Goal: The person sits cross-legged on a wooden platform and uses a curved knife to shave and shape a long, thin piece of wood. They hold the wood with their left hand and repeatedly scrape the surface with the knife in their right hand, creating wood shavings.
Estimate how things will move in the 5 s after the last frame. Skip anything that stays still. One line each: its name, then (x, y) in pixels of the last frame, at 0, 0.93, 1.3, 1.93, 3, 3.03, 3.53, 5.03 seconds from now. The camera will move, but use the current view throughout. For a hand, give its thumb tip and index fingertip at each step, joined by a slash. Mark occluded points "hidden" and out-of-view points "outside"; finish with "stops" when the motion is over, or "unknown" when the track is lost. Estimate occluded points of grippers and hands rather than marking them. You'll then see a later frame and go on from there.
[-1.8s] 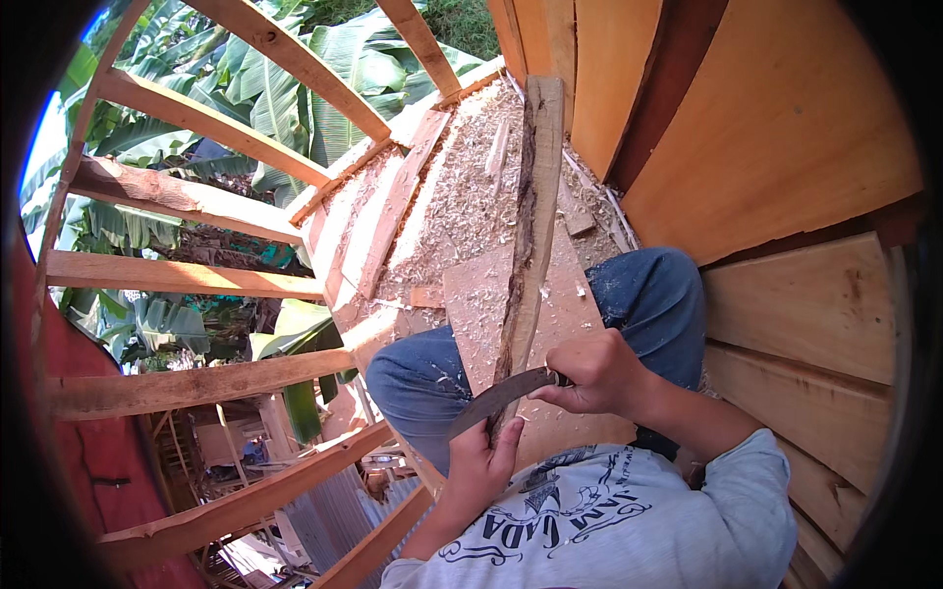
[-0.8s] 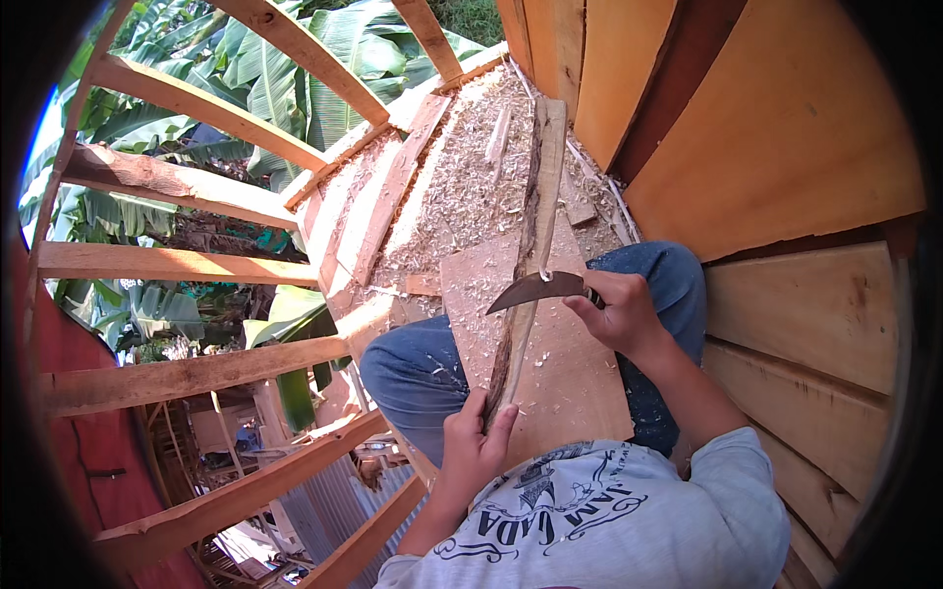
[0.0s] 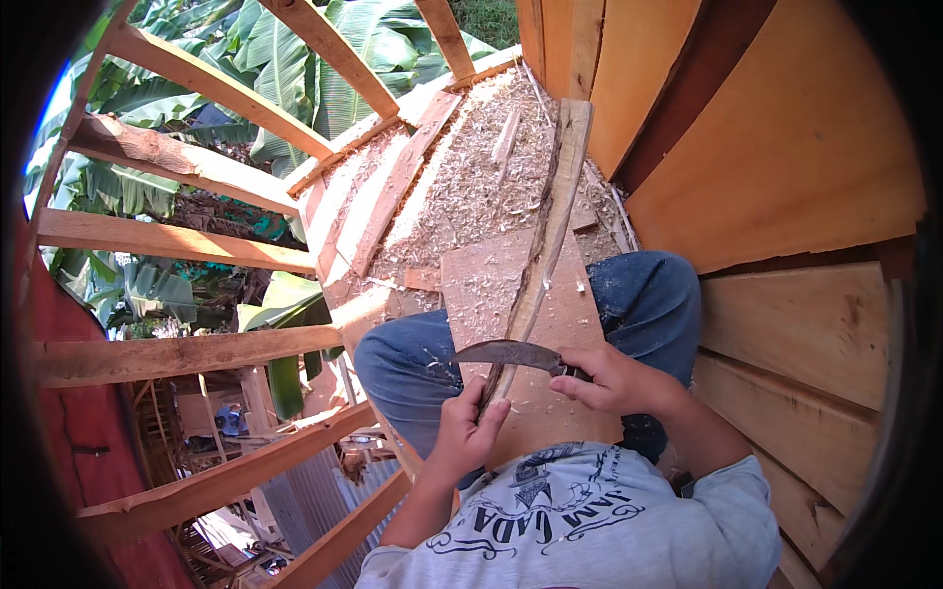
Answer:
long wooden stick with bark edge: (545, 253) (542, 260) (545, 255) (540, 247) (532, 242) (532, 243) (533, 242) (578, 261)
curved knife: (533, 355) (557, 306) (537, 359) (560, 303) (553, 314) (553, 314) (559, 303) (577, 314)
left hand: (505, 402)/(491, 408) (493, 410)/(480, 417) (500, 410)/(485, 416) (495, 415)/(479, 419) (494, 414)/(479, 418) (494, 416)/(479, 420) (493, 412)/(480, 414) (502, 422)/(486, 424)
right hand: (560, 374)/(573, 377) (574, 339)/(586, 338) (565, 369)/(574, 370) (586, 338)/(594, 346) (576, 351)/(583, 360) (576, 351)/(584, 360) (573, 352)/(579, 359) (583, 344)/(603, 339)

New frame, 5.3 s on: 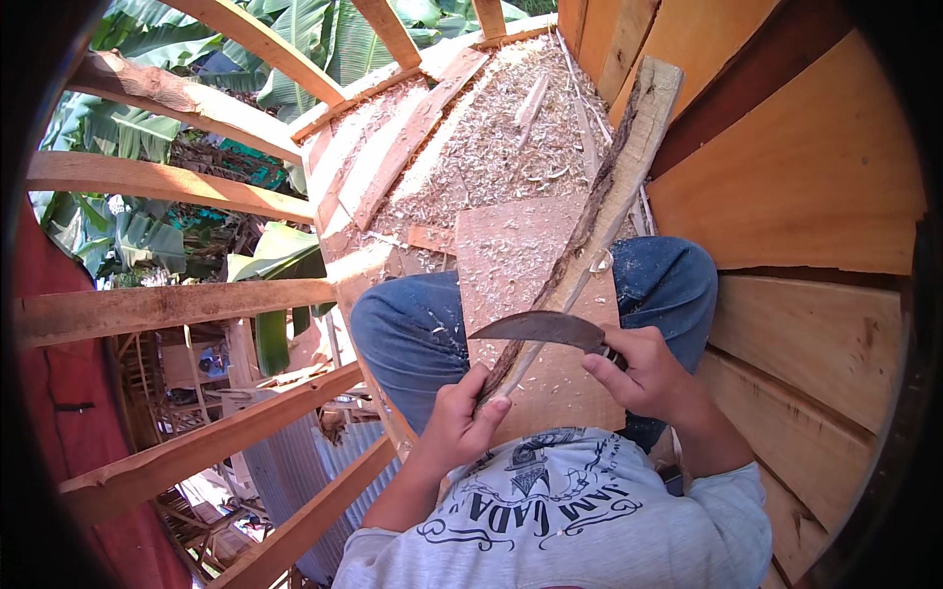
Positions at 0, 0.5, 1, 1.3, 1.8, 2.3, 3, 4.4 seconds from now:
long wooden stick with bark edge: (592, 240) (554, 235) (543, 229) (545, 221) (544, 203) (613, 255) (528, 222) (512, 235)
curved knife: (563, 328) (665, 248) (532, 322) (530, 322) (548, 279) (687, 154) (547, 283) (554, 248)
left hand: (507, 397)/(490, 399) (487, 416)/(483, 414) (469, 404)/(462, 396) (474, 397)/(475, 396) (479, 374)/(470, 375) (505, 418)/(492, 417) (485, 392)/(466, 395) (473, 389)/(457, 393)
right hand: (582, 364)/(597, 357) (636, 298)/(644, 295) (551, 355)/(571, 352) (544, 348)/(565, 339) (544, 301)/(582, 302) (672, 169)/(680, 210) (536, 305)/(595, 293) (554, 268)/(601, 271)

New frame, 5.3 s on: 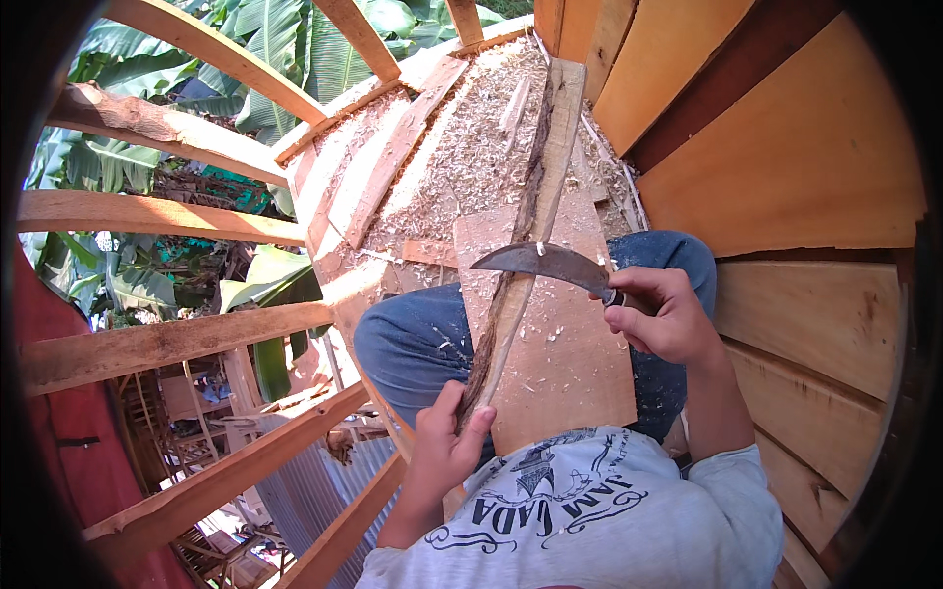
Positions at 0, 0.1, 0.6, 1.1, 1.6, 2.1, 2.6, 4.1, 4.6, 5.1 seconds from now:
long wooden stick with bark edge: (532, 236) (531, 232) (536, 231) (539, 233) (539, 233) (535, 228) (546, 228) (558, 220) (553, 229) (541, 227)
curved knife: (567, 267) (565, 274) (574, 267) (569, 290) (548, 340) (555, 307) (576, 267) (587, 272) (593, 284) (652, 235)
right hand: (602, 320)/(588, 300) (596, 343)/(579, 326) (604, 315)/(598, 295) (600, 338)/(589, 328) (584, 366)/(571, 351) (585, 351)/(571, 341) (599, 336)/(584, 323) (615, 327)/(601, 330) (606, 331)/(610, 352) (629, 293)/(633, 311)

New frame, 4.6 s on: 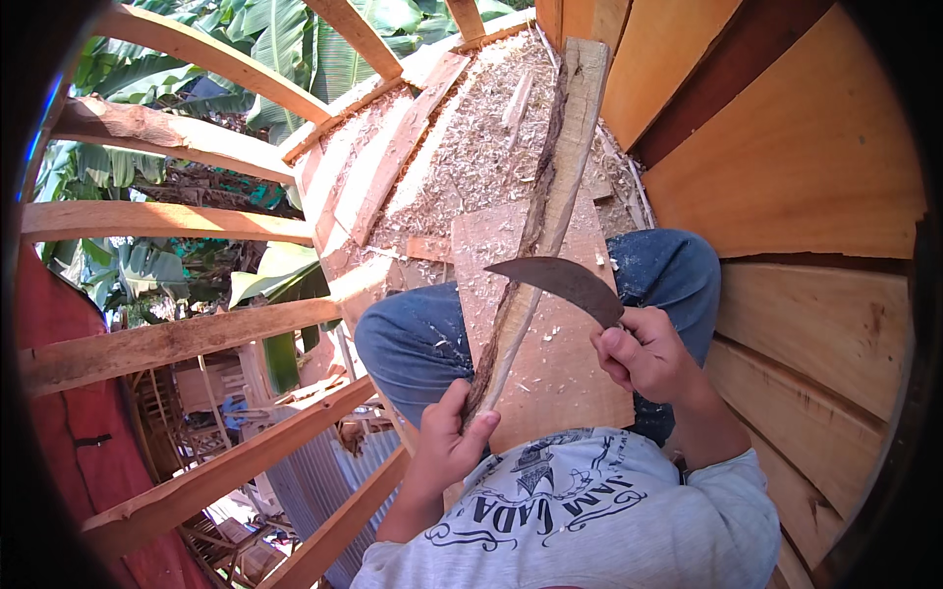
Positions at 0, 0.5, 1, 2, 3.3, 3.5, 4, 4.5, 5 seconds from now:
long wooden stick with bark edge: (545, 230) (531, 228) (538, 224) (626, 289) (534, 237) (536, 238) (535, 242) (535, 242) (551, 245)
curved knife: (581, 287) (644, 236) (579, 305) (690, 206) (579, 271) (573, 275) (578, 273) (560, 309) (550, 344)
left hand: (496, 413)/(475, 413) (488, 412)/(481, 416) (492, 406)/(484, 408) (543, 444)/(520, 442) (511, 424)/(505, 427) (504, 425)/(509, 426) (512, 423)/(502, 427) (502, 429)/(511, 431) (507, 436)/(504, 440)
right hand: (593, 335)/(599, 356) (619, 296)/(624, 314) (572, 341)/(581, 332) (664, 208)/(682, 252) (576, 292)/(620, 289) (567, 305)/(605, 304) (578, 291)/(622, 288) (559, 335)/(602, 326) (558, 362)/(597, 339)

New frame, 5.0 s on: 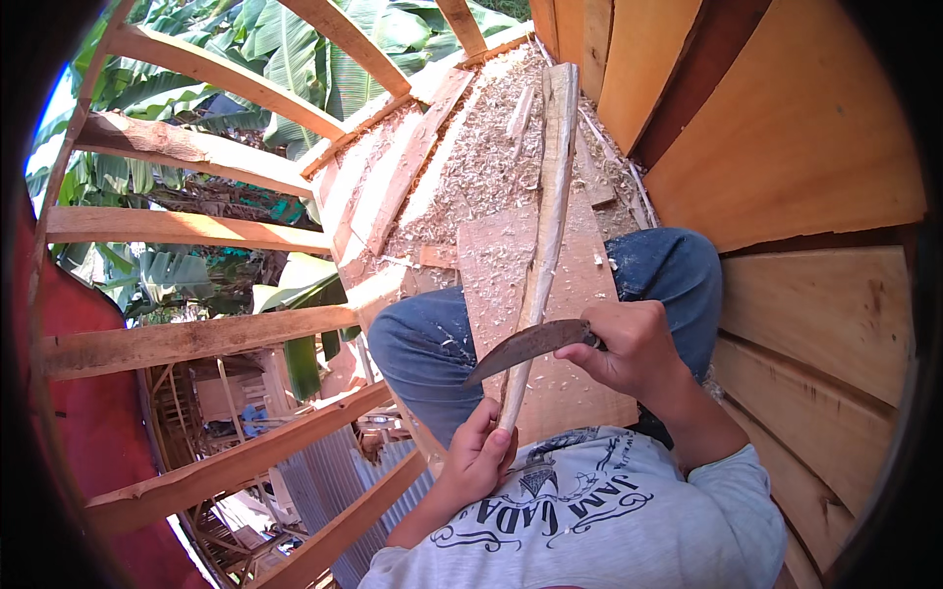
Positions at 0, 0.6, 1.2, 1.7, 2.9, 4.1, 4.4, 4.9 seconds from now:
long wooden stick with bark edge: (548, 243) (571, 250) (574, 252) (568, 252) (567, 261) (556, 240) (557, 241) (562, 250)
curved knife: (548, 337) (576, 294) (587, 288) (585, 278) (583, 286) (563, 313) (573, 281) (582, 290)
left hand: (505, 426)/(506, 432) (511, 428)/(502, 434) (512, 424)/(503, 424) (511, 426)/(497, 425) (499, 430)/(491, 432) (476, 415)/(494, 413) (479, 414)/(492, 413) (478, 419)/(489, 419)
right hand: (554, 353)/(595, 333) (576, 324)/(610, 315) (578, 325)/(605, 325) (582, 306)/(597, 304) (581, 308)/(606, 300) (597, 361)/(585, 350) (607, 337)/(590, 334) (597, 359)/(595, 339)

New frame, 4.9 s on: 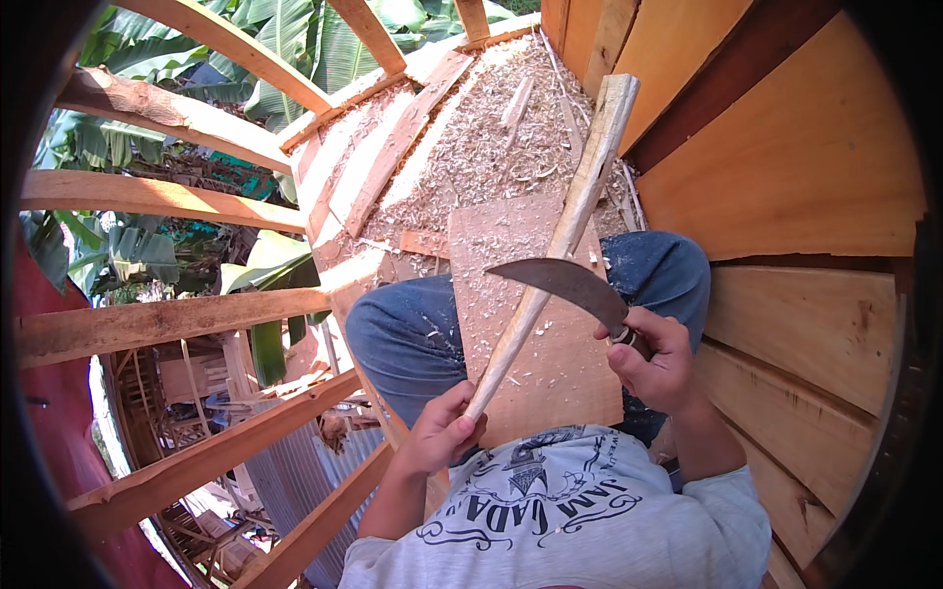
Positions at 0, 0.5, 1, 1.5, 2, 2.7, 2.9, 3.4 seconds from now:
curved knife: (584, 289) (580, 289) (575, 290) (545, 332) (571, 300) (592, 273) (533, 352) (555, 325)
right hand: (597, 359)/(593, 339) (595, 365)/(584, 354) (599, 344)/(587, 342) (579, 367)/(571, 359) (582, 372)/(572, 364) (597, 346)/(596, 329) (582, 367)/(571, 357) (581, 365)/(574, 354)

